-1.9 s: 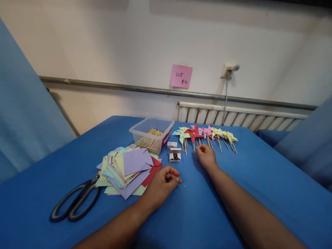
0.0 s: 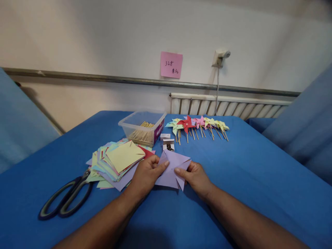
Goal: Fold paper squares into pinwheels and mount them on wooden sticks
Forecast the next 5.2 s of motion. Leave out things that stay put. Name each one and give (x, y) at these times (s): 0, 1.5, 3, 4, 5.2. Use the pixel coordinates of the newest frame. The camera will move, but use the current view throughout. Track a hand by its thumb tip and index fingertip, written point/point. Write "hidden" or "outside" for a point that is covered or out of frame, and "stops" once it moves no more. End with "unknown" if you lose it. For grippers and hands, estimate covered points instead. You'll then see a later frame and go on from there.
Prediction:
left hand: (171, 162)/(164, 168) (170, 160)/(167, 164) (168, 161)/(168, 156) (173, 167)/(174, 169) (175, 169)/(175, 171)
right hand: (175, 170)/(174, 168) (182, 161)/(179, 167) (179, 179)/(174, 168) (175, 174)/(177, 178) (176, 173)/(179, 178)

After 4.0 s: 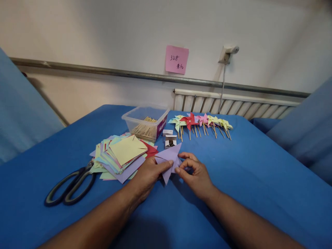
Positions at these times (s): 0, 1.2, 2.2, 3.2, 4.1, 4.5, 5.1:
purple paper square: (170, 161) (172, 161) (177, 178) (179, 164) (171, 160) (169, 159) (171, 162)
left hand: (175, 162)/(176, 164) (177, 164)/(177, 166) (175, 179)/(175, 176) (180, 164)/(177, 169) (171, 159)/(170, 162) (170, 158)/(172, 155) (175, 164)/(174, 167)
right hand: (176, 169)/(179, 173) (178, 168)/(180, 173) (178, 169)/(181, 157) (182, 160)/(181, 158) (196, 153)/(197, 149) (178, 178)/(174, 163) (180, 168)/(182, 172)

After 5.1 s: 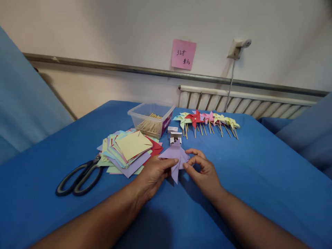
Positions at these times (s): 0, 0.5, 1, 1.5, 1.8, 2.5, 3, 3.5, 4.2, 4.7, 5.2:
purple paper square: (176, 158) (175, 159) (176, 159) (177, 160) (177, 160) (184, 173) (186, 163) (179, 158) (180, 158) stops
left hand: (181, 160)/(179, 163) (180, 160)/(178, 163) (181, 160)/(175, 167) (182, 160)/(178, 168) (183, 161)/(178, 169) (186, 174)/(183, 165) (184, 162)/(181, 156) (178, 157)/(178, 155) (180, 159)/(179, 157) (183, 161)/(179, 157) (183, 161)/(180, 157)
right hand: (184, 165)/(186, 169) (183, 165)/(185, 170) (183, 166)/(185, 171) (184, 166)/(186, 172) (184, 167)/(186, 172) (184, 170)/(182, 164) (186, 159)/(184, 155) (192, 159)/(191, 150) (183, 164)/(185, 170) (183, 162)/(188, 168) (183, 162)/(188, 168)

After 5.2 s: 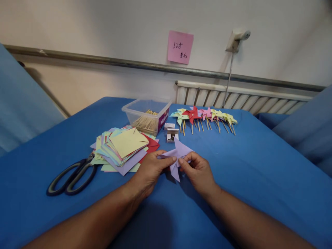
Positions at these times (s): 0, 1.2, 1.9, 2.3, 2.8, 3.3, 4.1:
purple paper square: (177, 158) (177, 176) (181, 160) (171, 152) (174, 157) (176, 158) (176, 160)
left hand: (179, 158)/(176, 154) (177, 175)/(177, 161) (182, 158)/(181, 155) (170, 151)/(171, 149) (176, 157)/(176, 157) (178, 161)/(177, 157) (179, 161)/(176, 159)
right hand: (179, 159)/(184, 165) (175, 173)/(176, 159) (181, 155)/(188, 149) (184, 159)/(189, 142) (178, 163)/(181, 166) (178, 164)/(183, 168) (178, 166)/(183, 170)

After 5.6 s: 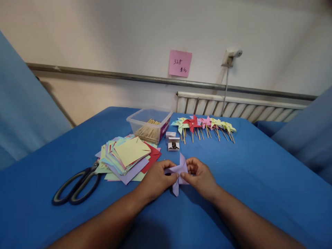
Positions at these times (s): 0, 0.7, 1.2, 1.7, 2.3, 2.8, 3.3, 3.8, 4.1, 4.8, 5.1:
purple paper square: (179, 174) (174, 169) (159, 150) (159, 150) (161, 152) (162, 151) (163, 153) (165, 153) stops
small metal thumbtack: hidden hidden hidden hidden hidden hidden (174, 160) (179, 168) (177, 169) (178, 166) (177, 164)
left hand: (181, 176)/(179, 174) (175, 169)/(171, 171) (160, 151)/(157, 152) (161, 152)/(158, 152) (162, 152)/(159, 153) (162, 153)/(161, 153) (164, 154)/(161, 156) (166, 154)/(163, 154) stops
right hand: (179, 174)/(184, 167) (183, 164)/(182, 162) (176, 147)/(175, 142) (178, 148)/(173, 145) (174, 148)/(175, 150) (174, 146)/(174, 148) (175, 157)/(177, 161) (182, 158)/(183, 160) (181, 170)/(180, 170) (181, 168)/(177, 167) (179, 165)/(177, 164)

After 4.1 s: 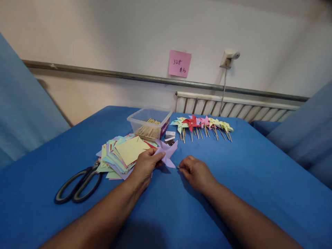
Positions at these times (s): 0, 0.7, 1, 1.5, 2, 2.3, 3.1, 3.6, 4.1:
right hand: (181, 168)/(180, 168) (181, 166)/(177, 165) (179, 163)/(177, 163) (180, 164)/(181, 165) (183, 163)/(182, 164) (183, 164)/(176, 161) (185, 164)/(182, 166) stops

